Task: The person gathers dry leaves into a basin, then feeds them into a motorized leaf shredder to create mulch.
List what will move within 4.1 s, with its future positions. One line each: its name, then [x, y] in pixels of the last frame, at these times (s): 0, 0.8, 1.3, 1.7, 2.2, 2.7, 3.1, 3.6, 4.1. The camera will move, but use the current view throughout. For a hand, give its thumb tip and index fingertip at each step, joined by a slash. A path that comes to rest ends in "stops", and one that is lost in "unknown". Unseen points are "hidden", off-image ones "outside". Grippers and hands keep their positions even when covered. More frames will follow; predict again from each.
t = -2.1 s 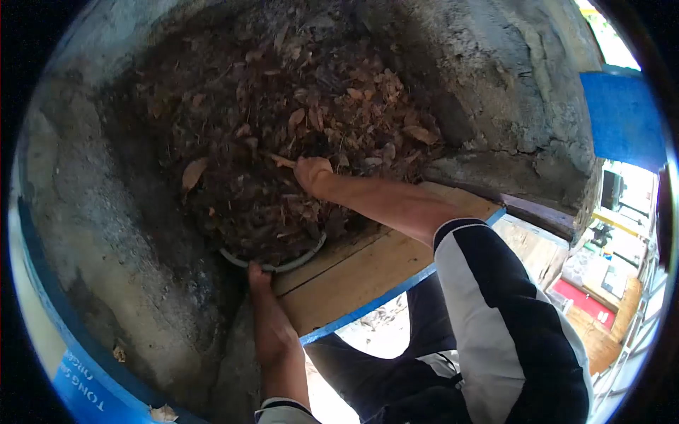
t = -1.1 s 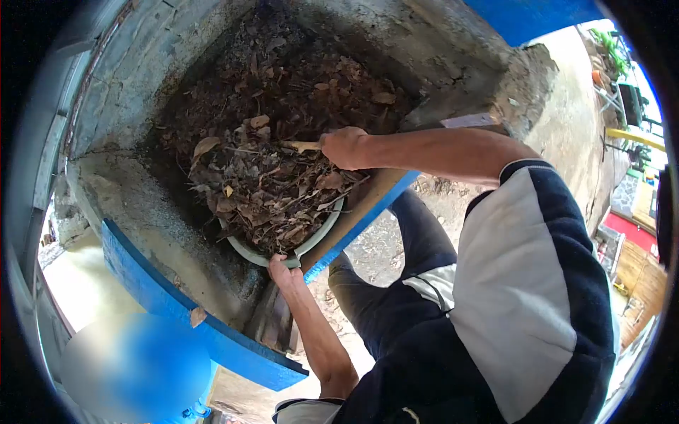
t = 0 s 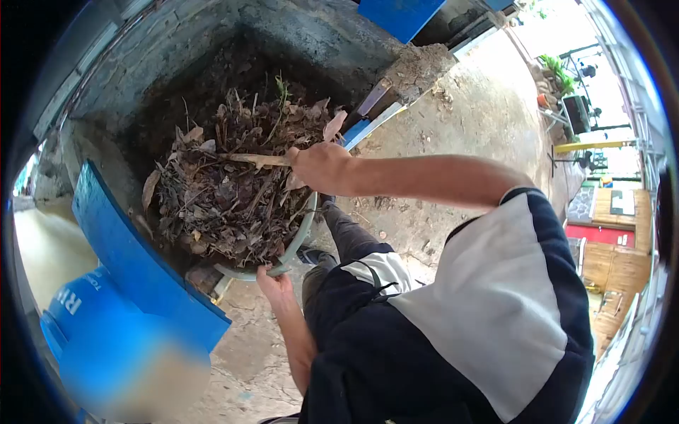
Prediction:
pale green cut plastic basin: [246, 212] [274, 226] [279, 223] [268, 215] [287, 230] [249, 243] [254, 237] [260, 230] [271, 225]
long wooden stick: [290, 161] [338, 194] [338, 182] [351, 171] [359, 172] [351, 185] [344, 196] [336, 209] [347, 233]
heap of dry brown leaves: [239, 180] [262, 203] [262, 204] [257, 212] [260, 215] [259, 238] [264, 222] [270, 203] [276, 213]
left hand: [266, 265]/[264, 260] [290, 274]/[288, 265] [295, 266]/[298, 260] [293, 259]/[292, 257] [289, 265]/[291, 257] [273, 273]/[282, 262] [294, 261]/[300, 255] [283, 265]/[284, 259] [268, 265]/[271, 257]
right hand: [314, 174]/[304, 155] [359, 203]/[349, 190] [354, 196]/[358, 196] [353, 182]/[341, 171] [337, 200]/[326, 194] [317, 205]/[307, 192] [320, 191]/[310, 181] [346, 220]/[339, 199] [352, 241]/[353, 230]

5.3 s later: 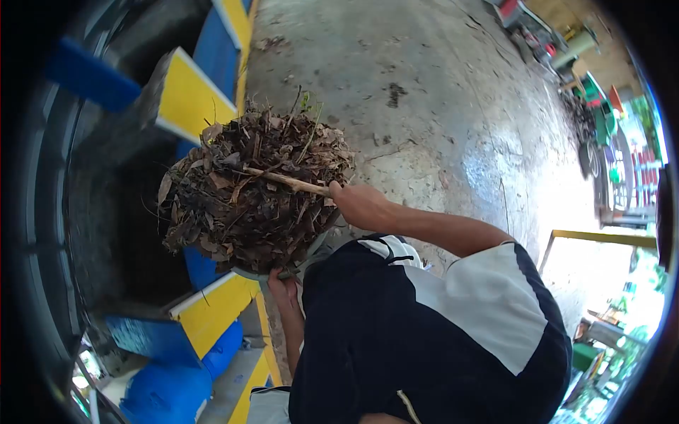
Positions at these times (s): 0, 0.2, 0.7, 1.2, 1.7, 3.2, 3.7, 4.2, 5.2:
pale green cut plastic basin: [269, 217] [324, 182] [432, 114] [489, 68] [540, 63] [581, 47] [594, 53] [596, 57] [603, 56]
long wooden stick: [333, 192] [417, 166] [522, 119] [544, 81] [579, 83] [598, 62] [609, 65] [611, 71] [613, 72]
heap of dry brown leaves: [258, 191] [333, 152] [463, 86] [510, 54] [556, 59] [587, 47] [599, 51] [601, 57] [604, 59]
left hand: [277, 265]/[278, 257] [320, 239]/[319, 232] [415, 144]/[414, 140] [472, 75]/[471, 75] [529, 65]/[530, 66] [576, 45]/[575, 46] [588, 49]/[588, 50] [592, 53]/[592, 54] [600, 51]/[600, 49]
right hand: [342, 203]/[343, 195] [424, 179]/[425, 173] [526, 126]/[527, 125] [545, 86]/[545, 86] [580, 85]/[580, 87] [598, 62]/[599, 63] [608, 65]/[608, 66] [610, 70]/[610, 71] [612, 71]/[613, 72]

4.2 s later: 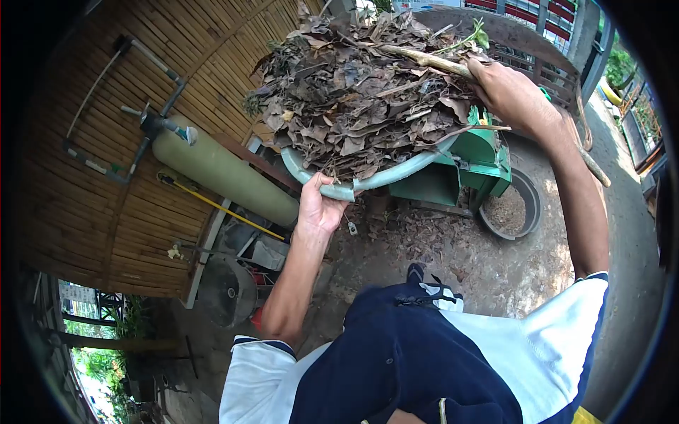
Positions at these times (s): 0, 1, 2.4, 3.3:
pale green cut plastic basin: [361, 129] [353, 56] [331, 23] [348, 10]
long wooden stick: [490, 81] [468, 24] [480, 40] outside
heap of dry brown leaves: [366, 93] [361, 35] [385, 21] [404, 19]
left hand: [330, 176]/[341, 167] [311, 68]/[290, 60] outside outside
right hand: [481, 81]/[482, 73] [457, 28]/[465, 24] [449, 34]/[447, 31] outside

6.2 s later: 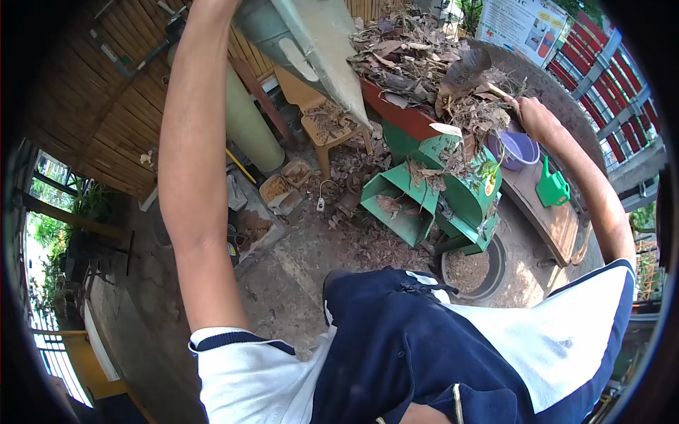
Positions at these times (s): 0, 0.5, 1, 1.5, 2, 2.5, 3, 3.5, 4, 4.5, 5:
pale green cut plastic basin: [308, 45] [235, 223] [290, 296] [374, 381] [426, 319] stops
long wooden stick: [525, 111] [549, 139] [619, 342] outside outside [182, 388] [165, 408] outside outside outside outside
left hand: outside [189, 236]/[189, 229] [288, 286]/[282, 285] [331, 404]/[329, 398] [243, 403]/[251, 398] [190, 381]/[192, 381] [176, 421]/[177, 417] outside outside outside outside
right hand: [511, 100]/[523, 111] [495, 102]/[523, 121] [608, 372]/[623, 338] outside outside [170, 391]/[170, 385] outside outside outside outside outside

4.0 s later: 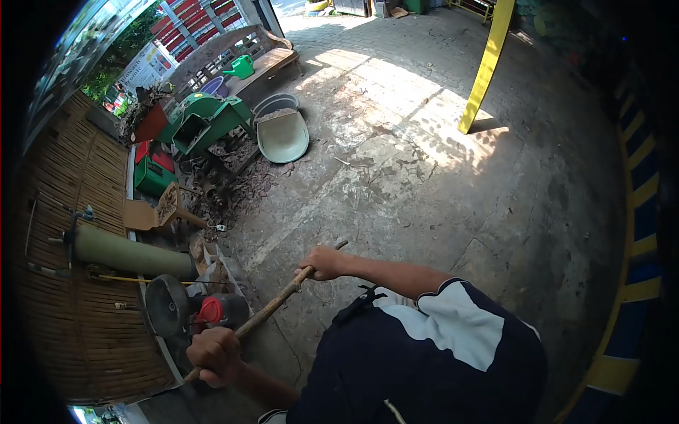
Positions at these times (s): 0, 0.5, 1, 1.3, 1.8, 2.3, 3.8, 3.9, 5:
long wooden stick: [272, 306] [314, 275] [301, 202] [305, 130] [328, 76] [322, 39] [266, 63] [264, 66] [266, 103]
left hand: [203, 382]/[216, 369] [304, 296]/[297, 303] [261, 189]/[264, 211] [275, 94]/[270, 112] [313, 46]/[303, 54] [316, 16]/[307, 22] [245, 67]/[250, 72] [250, 69]/[253, 72] [275, 103]/[283, 105]
right hand: [300, 274]/[310, 272] [337, 245]/[346, 246] [321, 195]/[332, 202] [330, 137]/[341, 143] [349, 87]/[358, 91] [334, 49]/[342, 51] [270, 65]/[272, 63] [267, 70]/[267, 68] [310, 59]/[309, 61]

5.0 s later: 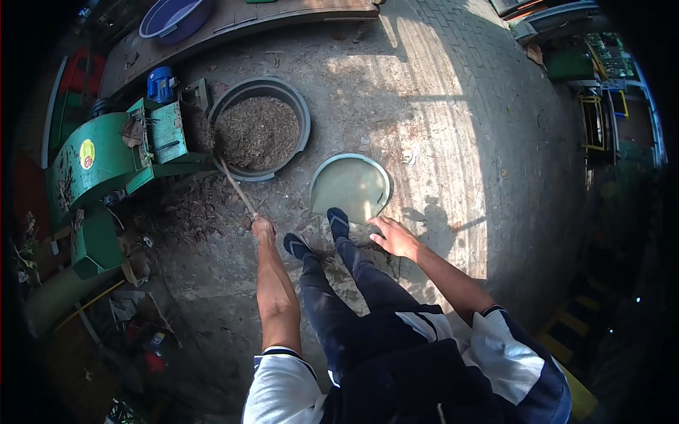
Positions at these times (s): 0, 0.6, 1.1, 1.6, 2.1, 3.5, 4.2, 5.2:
long wooden stick: [238, 189] [268, 168] [246, 158] [236, 168] [228, 131] [286, 151] [470, 177] [459, 108]
left hand: [254, 211]/[267, 222] [273, 195]/[280, 211] [279, 206]/[283, 211] [280, 205]/[289, 205] [249, 286]/[254, 286] [332, 281]/[333, 277] [402, 379]/[396, 373] [489, 297]/[480, 290]
right hand: [373, 236]/[372, 221] [365, 254]/[363, 243] [369, 207]/[369, 195] [262, 183]/[270, 185] [264, 117]/[249, 112] [328, 167]/[335, 174] [492, 201]/[491, 193] [488, 134]/[486, 131]

